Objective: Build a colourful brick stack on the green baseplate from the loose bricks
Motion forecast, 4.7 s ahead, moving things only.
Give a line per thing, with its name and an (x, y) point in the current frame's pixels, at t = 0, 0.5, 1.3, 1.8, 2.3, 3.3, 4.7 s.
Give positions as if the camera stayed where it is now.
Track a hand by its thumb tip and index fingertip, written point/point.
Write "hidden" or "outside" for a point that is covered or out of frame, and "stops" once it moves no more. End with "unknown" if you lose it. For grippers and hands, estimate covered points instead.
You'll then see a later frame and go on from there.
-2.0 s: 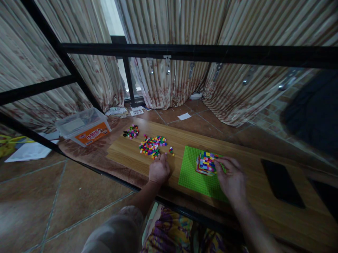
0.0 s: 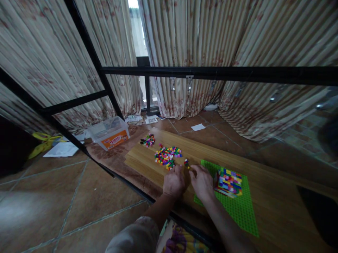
small yellow brick: (189, 167) (188, 170) (236, 177) (241, 179) (237, 178) (236, 179) hidden
left hand: (181, 172)/(182, 170) (181, 173)/(182, 168) (179, 171)/(181, 170) (179, 172)/(181, 170) (180, 172)/(181, 170) (180, 173)/(182, 170) (190, 185)/(189, 182)
right hand: (192, 170)/(189, 168) (192, 172)/(187, 173) (240, 180)/(235, 178) (241, 181)/(238, 179) (239, 180)/(235, 180) (242, 183)/(235, 180) (176, 166)/(175, 166)

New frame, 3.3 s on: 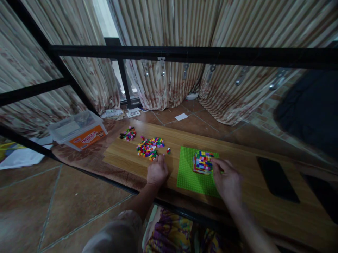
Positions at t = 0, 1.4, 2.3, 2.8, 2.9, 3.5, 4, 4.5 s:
small blue brick: hidden hidden hidden (149, 155) (149, 155) (207, 170) (229, 181) (264, 238)
small yellow brick: hidden hidden hidden hidden hidden (204, 173) (225, 183) (225, 197)
left hand: (163, 163)/(165, 159) (173, 172)/(172, 170) (174, 170)/(173, 167) (173, 171)/(173, 166) (172, 170)/(172, 163) (166, 164)/(167, 166) (166, 162)/(168, 161) (271, 241)/(260, 246)
right hand: (215, 163)/(210, 161) (158, 157)/(157, 157) (153, 158)/(152, 155) (149, 157)/(149, 156) (149, 157)/(148, 156) (209, 174)/(204, 166) (231, 184)/(226, 179) (267, 245)/(258, 230)

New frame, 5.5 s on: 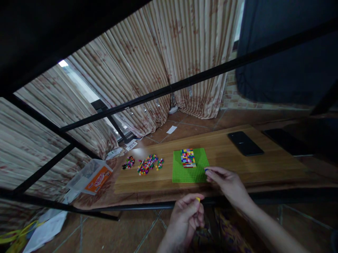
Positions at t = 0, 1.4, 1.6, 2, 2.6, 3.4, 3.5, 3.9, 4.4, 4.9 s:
small blue brick: (206, 170) (191, 150) (189, 150) (189, 150) hidden hidden hidden hidden hidden hidden
small yellow brick: (199, 199) hidden hidden (190, 197) (181, 177) (191, 164) (191, 161) (192, 154) stops
left hand: (200, 201)/(202, 198) (191, 204)/(192, 206) (191, 203)/(193, 205) (188, 194)/(192, 197) (180, 174)/(184, 176) (191, 160)/(190, 161) (190, 158)/(190, 159) (186, 159)/(188, 156) (192, 161)/(191, 154) (190, 166)/(192, 155)
right hand: (206, 172)/(204, 171) (191, 150)/(192, 148) (190, 150)/(190, 150) (189, 151)/(190, 151) (193, 149)/(191, 153) (192, 166)/(189, 166) (193, 163)/(191, 164) (194, 155)/(194, 155) stops

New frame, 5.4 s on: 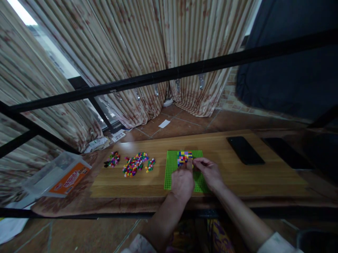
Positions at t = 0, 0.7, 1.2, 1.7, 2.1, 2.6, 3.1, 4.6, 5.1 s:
left hand: (188, 173)/(191, 160) (187, 185)/(183, 168) (146, 177)/(147, 172) (155, 174)/(157, 173) (184, 162)/(188, 161) (189, 160)/(191, 159) (188, 160)/(191, 157) (188, 158)/(190, 161) (189, 159)/(190, 160)
right hand: (194, 161)/(194, 162) (195, 172)/(195, 163) (197, 181)/(199, 170) (201, 177)/(200, 170) (215, 169)/(211, 164) (215, 171)/(209, 166) (215, 171)/(208, 169) stops

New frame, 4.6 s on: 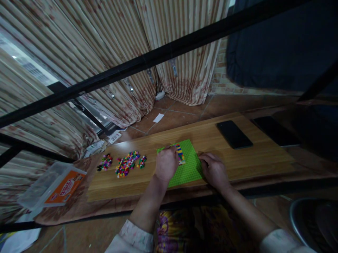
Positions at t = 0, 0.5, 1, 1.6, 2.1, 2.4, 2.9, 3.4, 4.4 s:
tiny yellow brick: hidden hidden hidden hidden hidden hidden hidden (150, 165) (174, 151)
left hand: (174, 152)/(177, 155) (176, 153)/(177, 153) (175, 154)/(177, 156) (176, 154)/(177, 155) (151, 166)/(154, 163) (138, 172)/(139, 171) (137, 171)/(139, 165) (149, 168)/(150, 167) (173, 153)/(175, 151)
right hand: (203, 161)/(198, 160) (203, 161)/(197, 160) (203, 161)/(197, 160) (203, 162)/(197, 161) (201, 163)/(197, 162) (199, 166)/(198, 164) (198, 167)/(198, 166) (198, 165)/(197, 165) (198, 164)/(196, 165)

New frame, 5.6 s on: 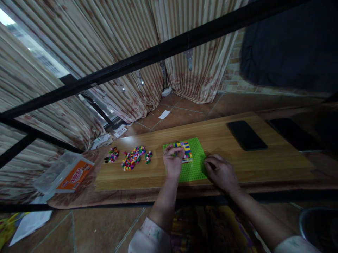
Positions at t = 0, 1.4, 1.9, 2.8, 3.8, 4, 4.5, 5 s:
small green brick: hidden (147, 164) (146, 164) (172, 155) hidden hidden hidden hidden
left hand: (183, 150)/(183, 149) (148, 167)/(147, 163) (147, 167)/(149, 164) (173, 157)/(173, 154) (180, 152)/(183, 152) (179, 151)/(183, 151) (165, 157)/(167, 153) (149, 166)/(148, 164)

